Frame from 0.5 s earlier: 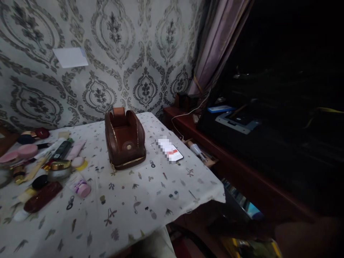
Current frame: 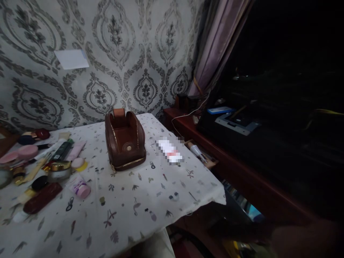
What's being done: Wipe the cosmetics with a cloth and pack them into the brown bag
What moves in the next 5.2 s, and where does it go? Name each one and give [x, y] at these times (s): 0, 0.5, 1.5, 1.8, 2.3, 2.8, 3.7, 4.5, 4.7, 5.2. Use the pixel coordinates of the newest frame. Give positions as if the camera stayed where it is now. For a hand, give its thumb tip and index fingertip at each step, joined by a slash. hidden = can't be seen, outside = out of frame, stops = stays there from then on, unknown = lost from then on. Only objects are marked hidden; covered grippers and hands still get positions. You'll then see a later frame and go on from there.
white cloth: hidden hidden hidden hidden hidden hidden hidden outside outside [31, 205]
pink and purple tube: [80, 186] [80, 186] [80, 186] [80, 186] [80, 186] [80, 186] [80, 186] [79, 183] [76, 180] [70, 171]
round jar with gold lid: [60, 171] [60, 171] [60, 171] [60, 171] [49, 171] [37, 171] hidden hidden hidden [5, 192]

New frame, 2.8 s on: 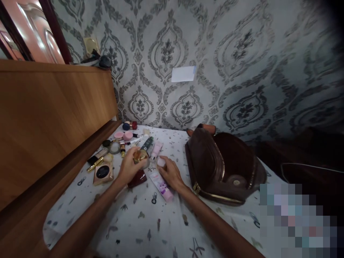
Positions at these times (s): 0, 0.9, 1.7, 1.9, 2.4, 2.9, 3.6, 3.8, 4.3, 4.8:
white cloth: hidden hidden [111, 159] [115, 167] [130, 182] [125, 181] [141, 191] [141, 191] [134, 189] [120, 159]
dark red bottle with white cap: [138, 180] [138, 180] [138, 180] [138, 180] [137, 179] [135, 181] [144, 168] stops
pink and purple tube: [162, 186] [162, 186] [160, 184] [160, 181] [157, 170] stops
round jar with gold lid: [140, 158] hidden hidden hidden [117, 161] stops
left hand: [144, 159]/[141, 149] [130, 158]/[133, 158] [111, 140]/[109, 138] [114, 150]/[114, 148] [127, 186]/[130, 177] [129, 182]/[130, 175] [124, 199]/[142, 182] [126, 204]/[144, 195] [121, 195]/[137, 181] [122, 160]/[121, 150]
right hand: [159, 167]/[158, 158] [160, 168]/[161, 157] [159, 191]/[158, 176] [161, 184]/[157, 173] [140, 185]/[134, 175] [133, 185]/[131, 173] [143, 168]/[142, 165] [144, 167]/[146, 161] [140, 173]/[146, 161] [150, 183]/[148, 175]

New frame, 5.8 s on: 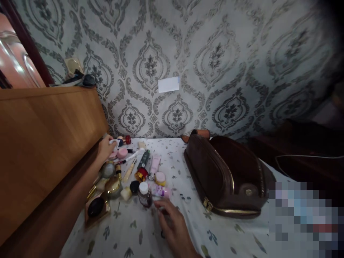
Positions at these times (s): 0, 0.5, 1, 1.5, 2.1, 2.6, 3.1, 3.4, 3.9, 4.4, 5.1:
white cloth: [114, 144] [115, 147] [116, 151] [118, 158] [172, 252] [164, 233] [177, 250] outside [169, 257] [158, 247] [153, 244]
red jar with rose-gold lid: [127, 140] [127, 138] [128, 136] [127, 150] [171, 215] [175, 233] [177, 214] [168, 216] [171, 227] [171, 232] [166, 234]
left hand: [116, 141]/[114, 142] [134, 141]/[133, 137] [130, 138]/[129, 134] [127, 157]/[128, 140] [180, 240]/[175, 196] [169, 207]/[169, 217] [173, 220]/[168, 198] [174, 224]/[166, 201] [160, 216]/[168, 213] [152, 215]/[159, 209] [159, 206]/[170, 211]

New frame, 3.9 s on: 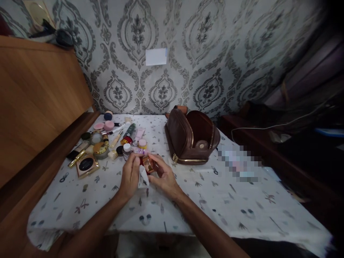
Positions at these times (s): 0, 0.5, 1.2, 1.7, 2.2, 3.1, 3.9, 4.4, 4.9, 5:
white cloth: [143, 178] [136, 172] [133, 174] [139, 172] [134, 172] [139, 177] [136, 180] [141, 165] [138, 170] [137, 170]
red jar with rose-gold lid: [147, 165] [146, 168] [143, 170] [144, 166] [143, 175] [146, 164] [146, 169] [151, 166] [150, 171] [150, 171]
left hand: [138, 156]/[145, 157] [133, 154]/[138, 154] [138, 151]/[148, 157] [139, 154]/[142, 158] [139, 154]/[140, 162] [138, 153]/[150, 158] [139, 152]/[148, 166] [142, 154]/[145, 154] [147, 155]/[148, 159] [146, 155]/[147, 159]
right hand: [145, 178]/[147, 153] [143, 179]/[148, 152] [145, 179]/[148, 156] [144, 172]/[146, 159] [143, 182]/[143, 163] [148, 170]/[150, 160] [142, 181]/[145, 158] [146, 174]/[151, 157] [142, 180]/[147, 161] [142, 180]/[147, 161]

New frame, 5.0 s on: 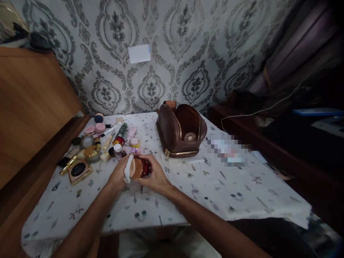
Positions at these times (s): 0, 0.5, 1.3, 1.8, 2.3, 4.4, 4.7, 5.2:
white cloth: [128, 169] [140, 172] [125, 175] [134, 172] hidden [176, 143] [175, 145] [173, 148]
red jar with rose-gold lid: [141, 168] [144, 162] [138, 171] [147, 159] [162, 157] hidden [177, 119] [177, 119]
left hand: [135, 153]/[138, 157] [146, 169]/[136, 153] [135, 155]/[133, 159] [142, 153]/[139, 153] [166, 148]/[162, 147] [177, 129]/[179, 122] [178, 130]/[179, 121] [174, 139]/[174, 126]
right hand: [133, 178]/[137, 158] [144, 170]/[144, 155] [136, 179]/[135, 160] [142, 169]/[148, 151] [177, 165]/[178, 156] unknown

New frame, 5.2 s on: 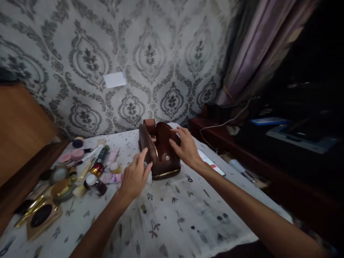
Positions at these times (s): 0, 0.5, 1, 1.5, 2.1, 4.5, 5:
left hand: [148, 164]/[147, 150] [137, 212]/[138, 194] [119, 212]/[127, 203] [120, 213]/[125, 206] [119, 215]/[122, 210] unknown

